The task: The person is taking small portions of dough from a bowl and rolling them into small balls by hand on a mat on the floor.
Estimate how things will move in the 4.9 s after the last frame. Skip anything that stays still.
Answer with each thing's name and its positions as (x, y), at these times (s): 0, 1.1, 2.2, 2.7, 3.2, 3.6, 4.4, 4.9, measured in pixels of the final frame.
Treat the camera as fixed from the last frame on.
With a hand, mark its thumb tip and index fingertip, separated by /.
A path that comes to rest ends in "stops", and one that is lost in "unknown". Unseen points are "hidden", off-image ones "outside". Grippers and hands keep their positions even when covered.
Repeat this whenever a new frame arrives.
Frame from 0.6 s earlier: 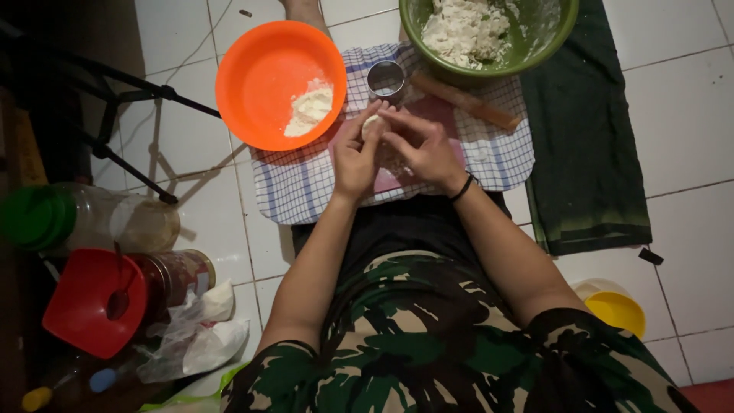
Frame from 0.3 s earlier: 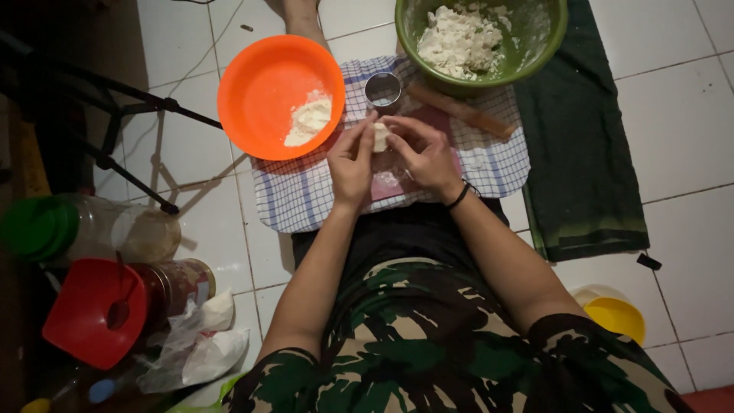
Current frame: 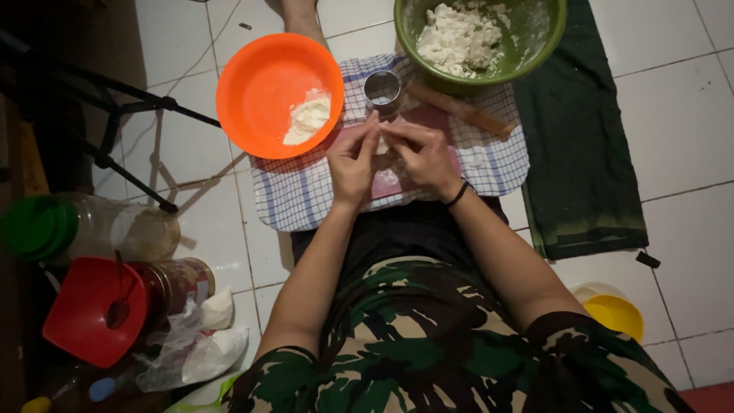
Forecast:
small white dough piece: (381, 140) (381, 130) (380, 137) (381, 137) (367, 130) (373, 135) (376, 132) (368, 139)
left hand: (375, 131)/(374, 117) (369, 129)/(368, 108) (378, 130)/(384, 119) (375, 133)/(374, 111) (353, 123)/(356, 105) (362, 124)/(368, 109) (370, 130)/(372, 109) (377, 130)/(384, 110)
right hand: (385, 143)/(379, 131) (389, 131)/(387, 115) (377, 145)/(380, 126) (381, 139)/(380, 127) (428, 105)/(403, 99) (399, 129)/(398, 135) (379, 142)/(379, 123) (376, 148)/(373, 131)

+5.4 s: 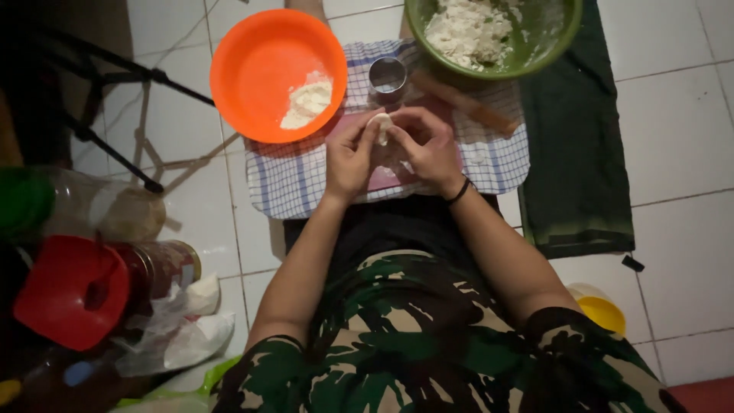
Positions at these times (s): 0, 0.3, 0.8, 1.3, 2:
small white dough piece: (382, 126) (364, 121) (305, 99) (284, 87) (300, 108)
left hand: (379, 125)/(384, 111) (362, 115)/(362, 105) (299, 95)/(296, 92) (274, 85)/(275, 82) (287, 110)/(290, 105)
right hand: (387, 131)/(391, 116) (371, 123)/(371, 111) (320, 92)/(312, 79) (347, 84)/(347, 84) (350, 90)/(348, 83)

